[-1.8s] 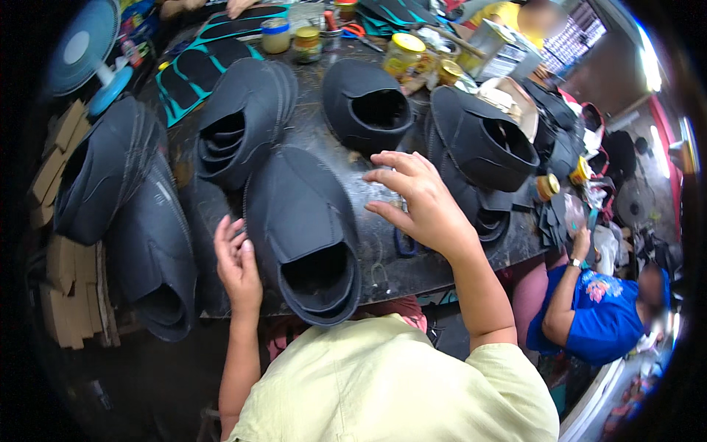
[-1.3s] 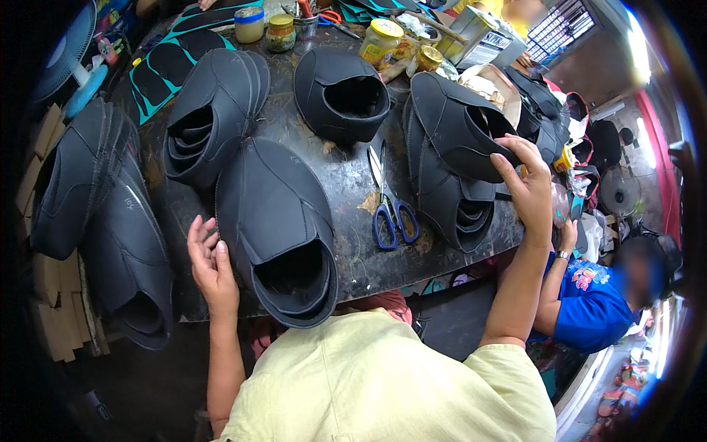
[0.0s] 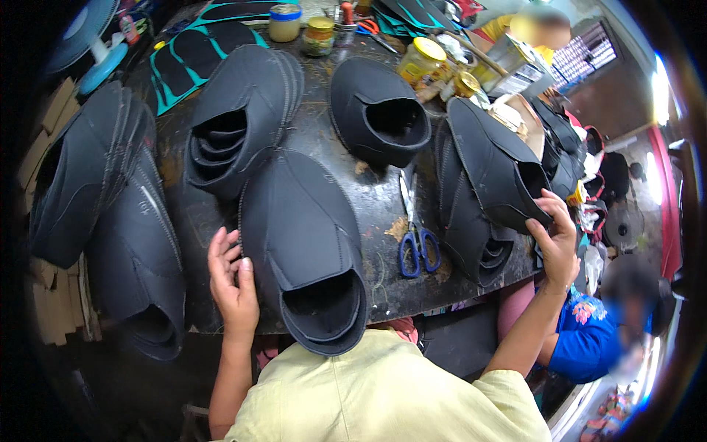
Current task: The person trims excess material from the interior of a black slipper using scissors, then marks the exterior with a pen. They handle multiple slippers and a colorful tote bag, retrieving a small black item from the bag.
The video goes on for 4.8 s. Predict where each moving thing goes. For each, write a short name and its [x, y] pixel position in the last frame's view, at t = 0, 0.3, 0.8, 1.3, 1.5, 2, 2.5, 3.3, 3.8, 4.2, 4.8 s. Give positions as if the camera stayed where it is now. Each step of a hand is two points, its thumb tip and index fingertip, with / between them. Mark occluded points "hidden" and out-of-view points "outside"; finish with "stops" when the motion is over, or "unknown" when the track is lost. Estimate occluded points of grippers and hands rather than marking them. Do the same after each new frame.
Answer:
black slipper upper: [378, 113] [378, 113] [378, 113] [378, 113] [370, 114] [339, 277] hidden hidden hidden hidden hidden
black slipper upper: [499, 164] [499, 161] [508, 156] [380, 106] [380, 105] [361, 267] [316, 259] hidden hidden hidden hidden
small stack of black slipper uppers: [303, 250] [303, 250] [303, 250] [303, 250] [303, 250] [303, 250] [311, 267] [354, 229] [351, 139] [354, 134] [538, 235]
left hand: [245, 260]/[221, 228] [251, 260]/[224, 230] [255, 259]/[226, 229] [252, 254]/[225, 224] [250, 251]/[226, 222] [239, 247]/[223, 219] [236, 245]/[221, 218] [252, 255]/[239, 224] [329, 309]/[310, 258] [347, 292]/[341, 248] [432, 214]/[420, 200]
right hand: [528, 224]/[536, 211] [528, 222]/[537, 209] [539, 212]/[551, 195] [389, 155]/[406, 134] [386, 159]/[399, 129] [398, 363]/[420, 336] [329, 367]/[322, 346] [380, 346]/[379, 297] [335, 232]/[347, 187] [356, 215]/[374, 182] [497, 324]/[521, 313]

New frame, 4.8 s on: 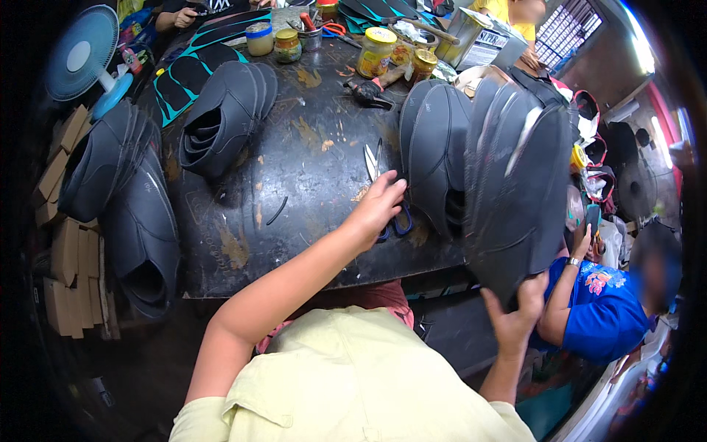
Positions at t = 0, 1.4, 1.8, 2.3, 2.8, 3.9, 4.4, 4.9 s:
thick stack of black slipper uppers with red lining: [434, 155] [464, 126] [282, 268] [294, 258] [301, 242] [319, 189] [344, 138] [326, 142]
blue-handled scissors: [382, 193] [382, 193] [382, 193] [369, 163] [413, 147] hidden hidden hidden
pen: hidden hidden hidden hidden hidden [503, 147] [457, 110] [469, 107]
left hand: [399, 180]/[393, 173] [491, 293]/[528, 206] [333, 316]/[315, 274] [330, 304]/[316, 269] [340, 286]/[324, 254] [412, 195]/[396, 170] [430, 122]/[406, 133] [196, 235]/[186, 213]
right hand: [484, 290]/[510, 273] [560, 266]/[555, 236] [397, 213]/[373, 225] [360, 176]/[380, 160] [415, 135]/[415, 128] [530, 131]/[510, 138] [449, 107]/[450, 99] [460, 102]/[459, 92]

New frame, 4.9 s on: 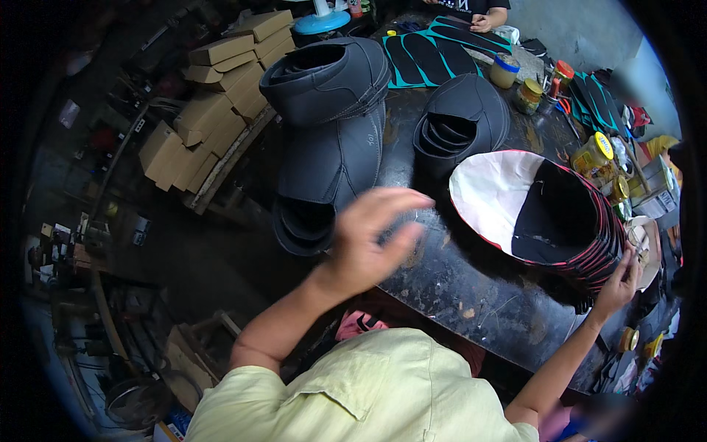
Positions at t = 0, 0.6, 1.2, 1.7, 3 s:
pen: [631, 260] [474, 169] [429, 154] [420, 155] [609, 320]
left hand: [416, 227]/[422, 203] [354, 192]/[339, 152] [352, 194]/[342, 153] [351, 195]/[341, 153] [344, 245]/[340, 237]
right hand: [629, 252]/[632, 242] [443, 165]/[442, 162] [403, 148]/[401, 148] [392, 152]/[390, 153] [608, 320]/[621, 313]

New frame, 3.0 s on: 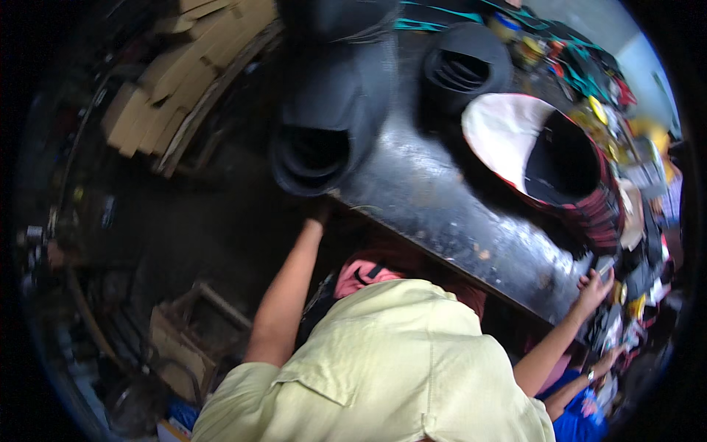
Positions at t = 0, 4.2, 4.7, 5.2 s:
pen: [599, 273] hidden [575, 367] [575, 367]
colorful tote bag with red handles: hidden [557, 269] [540, 346] [520, 364]
left hand: [330, 193]/[325, 185] [555, 138]/[590, 134] [586, 294]/[628, 275] [648, 288]/[676, 281]

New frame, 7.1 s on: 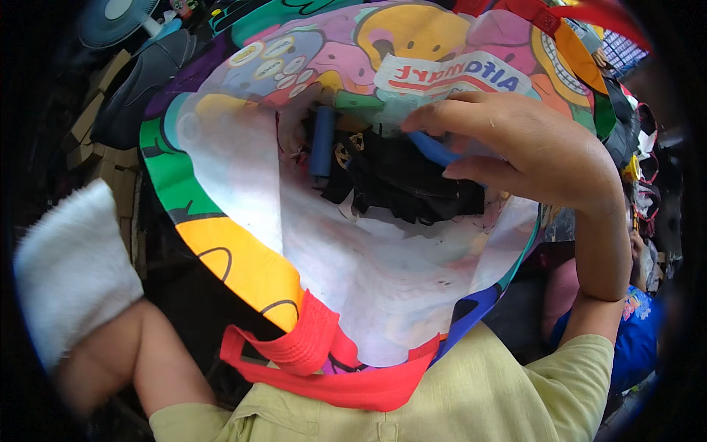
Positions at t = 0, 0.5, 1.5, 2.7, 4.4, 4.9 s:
colorful tote bag with red handles: [370, 199] [400, 190] [370, 252] [385, 241] [395, 217] [421, 191]
white towel: [75, 271] [185, 176] [226, 293] [249, 308] [252, 276] [264, 253]
black strap bundle: [409, 179] [409, 179] [409, 179] [499, 151] [501, 154] [587, 91]
left hand: [195, 184]/[184, 99] [234, 138]/[232, 62] [213, 252]/[213, 164] [233, 246]/[214, 147] [230, 229]/[213, 101] [244, 219]/[233, 80]
right hand: [461, 174]/[418, 123] [455, 249]/[416, 192] [436, 183]/[411, 144] [516, 141]/[502, 94] [533, 125]/[526, 111] [623, 37]/[609, 15]

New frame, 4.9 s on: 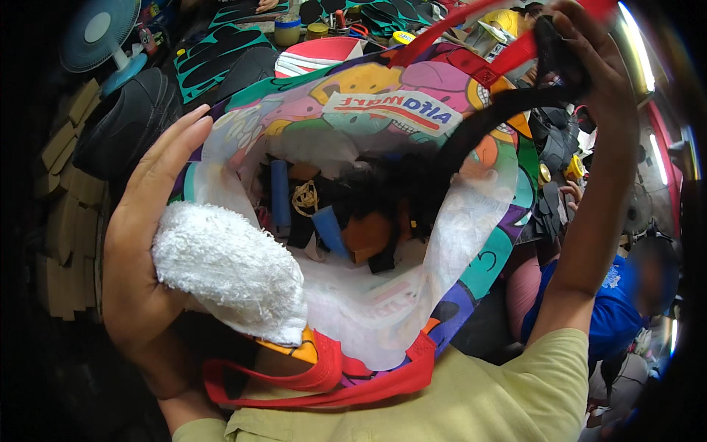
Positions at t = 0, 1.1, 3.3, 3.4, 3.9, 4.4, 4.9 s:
colorful tote bag with red handles: [359, 210] [354, 241] [328, 240] [326, 239] [309, 244] [299, 263] [325, 245]
white towel: [230, 271] [218, 261] [219, 258] [220, 255] [219, 273] [219, 304] [230, 294]
black strap bundle: [503, 105] [496, 184] hidden [520, 24] hidden hidden hidden
flat brown piece: [366, 235] [366, 235] [366, 235] [366, 235] [366, 235] [362, 199] [455, 148]
left hand: [215, 237]/[205, 117] [183, 230]/[179, 121] [201, 240]/[197, 132] [205, 235]/[201, 125] [219, 236]/[186, 136] [211, 274]/[188, 167] [227, 260]/[200, 159]
right hand: [542, 50]/[530, 33] [542, 208]/[547, 197] unknown

